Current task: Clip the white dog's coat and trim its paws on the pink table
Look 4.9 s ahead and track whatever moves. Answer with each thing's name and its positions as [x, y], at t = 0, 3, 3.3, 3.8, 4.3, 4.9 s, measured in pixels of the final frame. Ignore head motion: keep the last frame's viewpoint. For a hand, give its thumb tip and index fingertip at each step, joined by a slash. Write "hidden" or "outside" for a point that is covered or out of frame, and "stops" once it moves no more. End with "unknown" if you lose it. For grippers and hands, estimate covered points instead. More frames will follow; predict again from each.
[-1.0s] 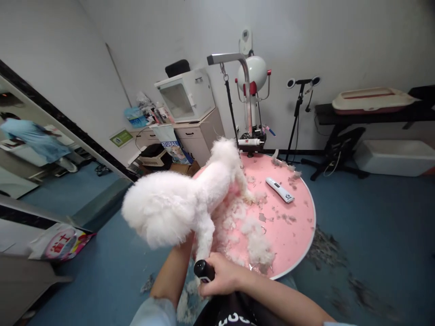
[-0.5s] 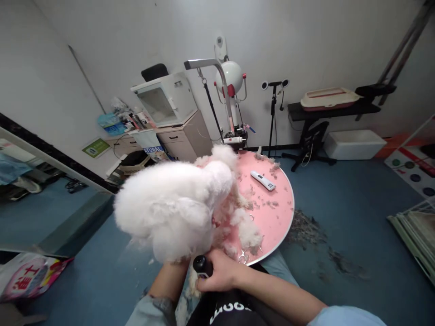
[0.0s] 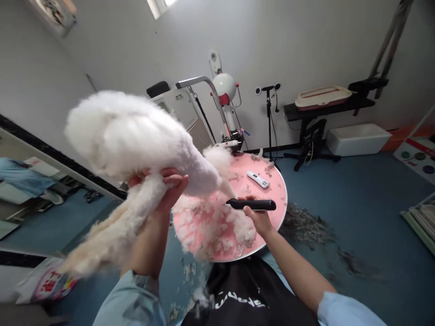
fluffy white dog: hidden [111, 114] [107, 118] [109, 120] [114, 128] [120, 140]
black electric hair clipper: [251, 205] [185, 204] [201, 195] [202, 204] [201, 217] [226, 199]
right hand: [244, 206]/[245, 199] [182, 214]/[174, 198] [178, 217]/[173, 196] [198, 215]/[187, 201] [203, 220]/[192, 210] [208, 209]/[209, 195]

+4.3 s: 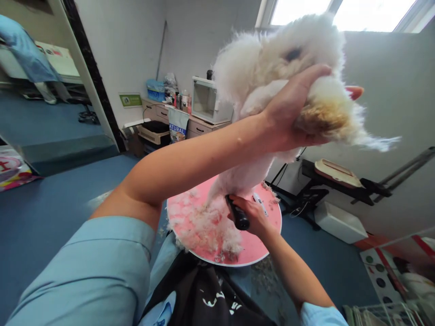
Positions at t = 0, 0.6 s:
fluffy white dog: [264, 116] [274, 131]
black electric hair clipper: [237, 213] [274, 213]
right hand: [234, 216]/[234, 203] [250, 211]/[261, 201]

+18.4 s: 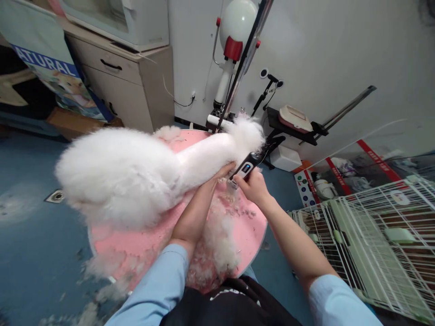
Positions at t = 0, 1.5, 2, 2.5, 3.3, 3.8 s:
fluffy white dog: hidden [176, 171] [168, 167] [159, 162] [148, 168] [146, 167]
black electric hair clipper: [246, 168] [252, 174] [247, 184] [241, 194] [219, 175] [215, 202]
right hand: [234, 180]/[239, 175] [243, 183]/[247, 178] unknown

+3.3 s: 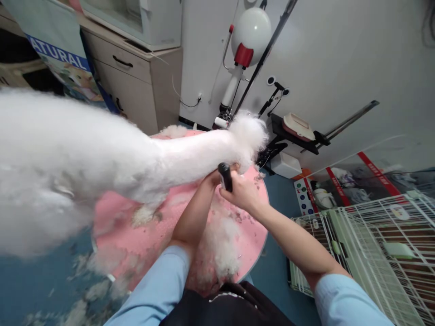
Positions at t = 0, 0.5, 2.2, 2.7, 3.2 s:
fluffy white dog: [156, 166] [154, 164] [234, 183] [242, 204] [252, 230]
black electric hair clipper: [226, 177] [220, 205] [259, 241] [271, 266] [274, 250]
left hand: [239, 164]/[240, 161] [236, 163]/[237, 161] [240, 203]/[239, 209] unknown
right hand: [224, 192]/[227, 185] [221, 213]/[223, 207] [257, 250]/[255, 238] [276, 254]/[266, 257] [276, 248]/[267, 247]

